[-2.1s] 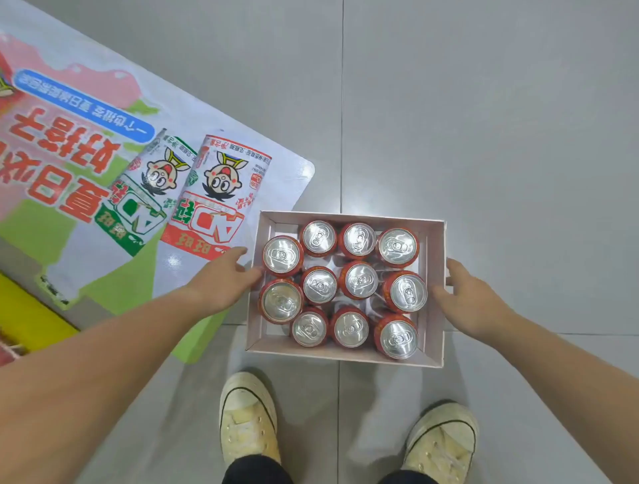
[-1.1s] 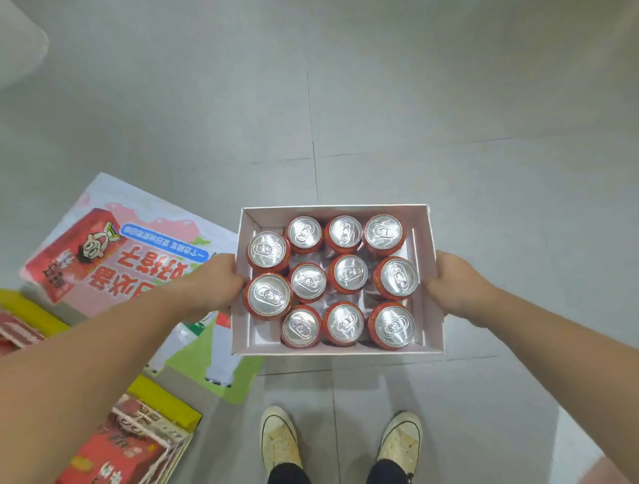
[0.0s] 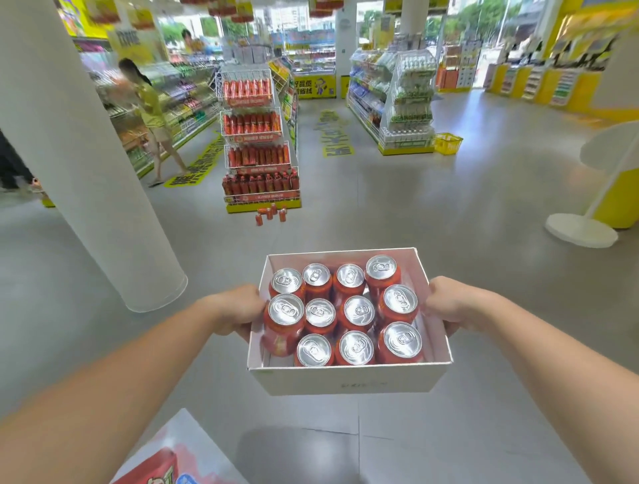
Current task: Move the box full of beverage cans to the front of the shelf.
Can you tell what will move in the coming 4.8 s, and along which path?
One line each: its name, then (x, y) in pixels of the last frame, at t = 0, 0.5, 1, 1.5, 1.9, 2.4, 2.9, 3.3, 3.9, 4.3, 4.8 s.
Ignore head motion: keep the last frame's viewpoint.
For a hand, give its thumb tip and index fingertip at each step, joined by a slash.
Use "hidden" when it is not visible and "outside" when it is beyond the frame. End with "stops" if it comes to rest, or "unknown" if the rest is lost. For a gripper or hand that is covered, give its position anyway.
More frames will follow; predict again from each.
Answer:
white cardboard box: (347, 321) (295, 214) (253, 182) (239, 168) (229, 159) (215, 150) (216, 154) (221, 174) (228, 206) (235, 212) (235, 209)
red beverage can: (284, 321) (255, 222) (227, 190) (219, 174) (212, 164) (199, 152) (203, 155) (210, 174) (218, 206) (225, 213) (225, 212)
red beverage can: (397, 304) (323, 201) (275, 174) (255, 162) (242, 154) (226, 147) (226, 153) (230, 174) (237, 206) (243, 212) (242, 209)
red beverage can: (287, 283) (253, 201) (225, 177) (217, 165) (210, 156) (199, 145) (204, 148) (212, 168) (220, 200) (226, 206) (226, 203)
red beverage can: (381, 272) (313, 187) (269, 166) (250, 156) (238, 150) (224, 143) (225, 150) (230, 171) (237, 203) (243, 209) (243, 207)
red beverage can: (316, 279) (272, 198) (239, 174) (227, 163) (218, 156) (207, 147) (211, 152) (219, 172) (226, 203) (232, 210) (233, 209)
red beverage can: (348, 280) (293, 195) (255, 172) (239, 161) (229, 155) (216, 146) (218, 151) (225, 172) (232, 203) (237, 209) (238, 208)
red beverage can: (319, 316) (278, 215) (242, 184) (230, 169) (221, 160) (208, 149) (210, 152) (216, 172) (224, 204) (230, 210) (230, 207)
red beverage can: (356, 314) (301, 212) (259, 183) (243, 169) (233, 160) (218, 151) (218, 155) (223, 175) (231, 207) (237, 212) (237, 210)
left hand: (269, 316)/(278, 321) (248, 218)/(253, 219) (218, 187)/(221, 192) (212, 171)/(215, 172) (205, 162)/(208, 164) (194, 151)/(196, 151) (202, 154)/(201, 156) (210, 173)/(208, 176) (218, 205)/(218, 208) (222, 213)/(223, 215) (221, 213)/(223, 211)
right hand: (428, 312)/(413, 319) (337, 200)/(331, 206) (284, 172)/(279, 175) (263, 162)/(261, 165) (251, 155)/(249, 158) (234, 148)/(232, 150) (233, 154)/(230, 153) (233, 174)/(233, 174) (242, 206)/(242, 207) (245, 211)/(246, 212) (246, 211)/(248, 208)

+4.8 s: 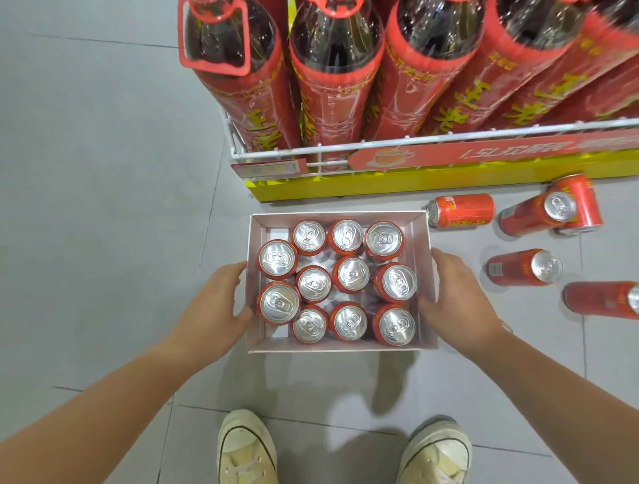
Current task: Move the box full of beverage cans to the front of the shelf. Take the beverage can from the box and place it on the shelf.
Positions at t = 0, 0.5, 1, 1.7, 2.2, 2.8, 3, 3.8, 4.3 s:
red beverage can: (280, 302) (280, 302) (272, 281) hidden hidden hidden hidden hidden hidden
red beverage can: (395, 282) (395, 282) (402, 264) hidden hidden hidden hidden hidden hidden
left hand: (251, 305)/(251, 266) (294, 330)/(271, 286) (294, 309)/(268, 266) unknown
right hand: (422, 295)/(424, 253) (395, 298)/(394, 256) (396, 279)/(411, 239) unknown

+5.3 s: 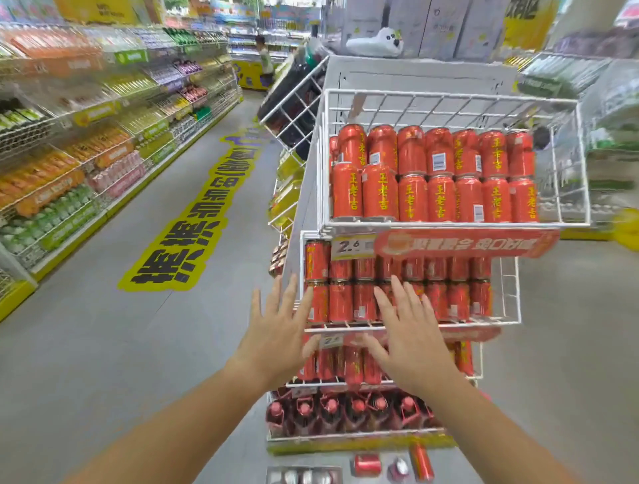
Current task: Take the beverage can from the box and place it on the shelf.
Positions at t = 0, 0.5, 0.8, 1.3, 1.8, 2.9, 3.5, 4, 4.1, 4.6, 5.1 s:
red beverage can: outside outside outside outside outside (306, 413) (368, 247) (431, 163) (433, 166) (438, 180) (431, 185)
red beverage can: outside outside outside outside outside (353, 412) (427, 265) (474, 174) (468, 177) (461, 188) (457, 192)
left hand: (319, 335)/(303, 298) (299, 463)/(288, 433) outside outside outside (313, 398)/(302, 398) (393, 228)/(365, 237) (447, 151)/(408, 162) (447, 154)/(408, 165) (449, 167)/(403, 177) (439, 172)/(393, 172)
right hand: (365, 329)/(377, 284) (342, 477)/(348, 442) outside outside outside/(325, 482) (344, 404)/(349, 401) (414, 245)/(413, 250) (468, 149)/(475, 154) (464, 153)/(472, 154) (458, 163)/(454, 178) (452, 182)/(456, 177)

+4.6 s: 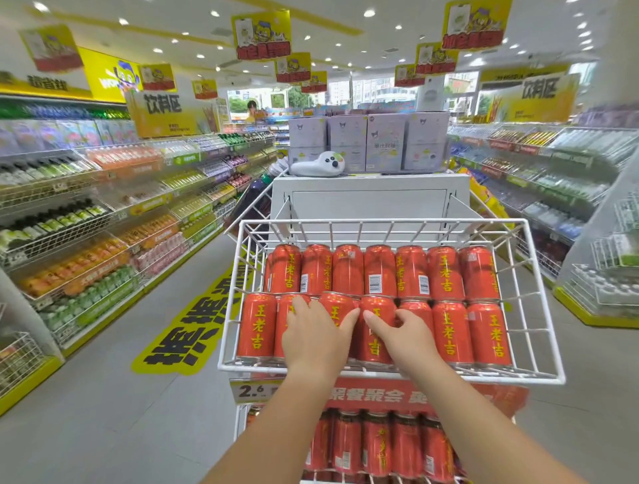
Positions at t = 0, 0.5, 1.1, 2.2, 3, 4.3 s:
red beverage can: (376, 329) (379, 330) (370, 327) (369, 341) stops
left hand: (357, 305)/(317, 310) (354, 306)/(312, 301) (338, 327)/(327, 289) (321, 395)/(309, 330) outside outside
right hand: (361, 305)/(384, 307) (369, 320)/(389, 306) (369, 318)/(381, 313) (337, 396)/(363, 332) outside outside

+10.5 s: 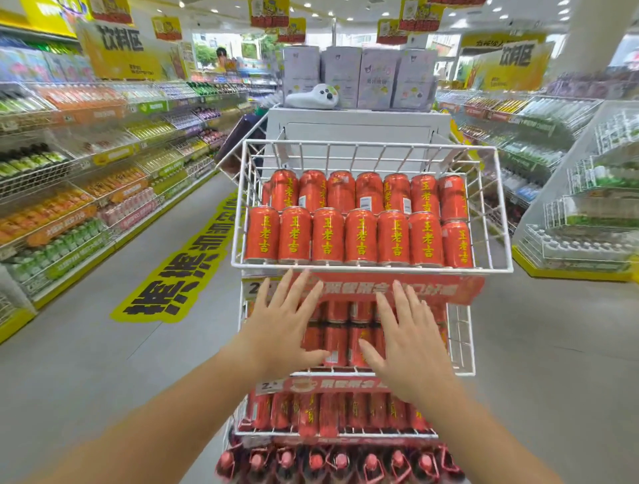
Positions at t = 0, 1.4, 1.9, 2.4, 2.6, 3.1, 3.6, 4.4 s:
red beverage can: hidden outside outside outside outside (218, 471) (220, 298) (403, 171)
red beverage can: hidden outside outside outside outside (268, 461) (289, 308) (479, 227)
left hand: (332, 351)/(319, 281) outside outside outside outside (222, 461)/(232, 450) (232, 278)/(243, 276) (407, 156)/(406, 158)
right hand: (362, 338)/(383, 297) outside outside outside outside (273, 440)/(274, 434) (274, 286)/(292, 273) (472, 207)/(483, 205)

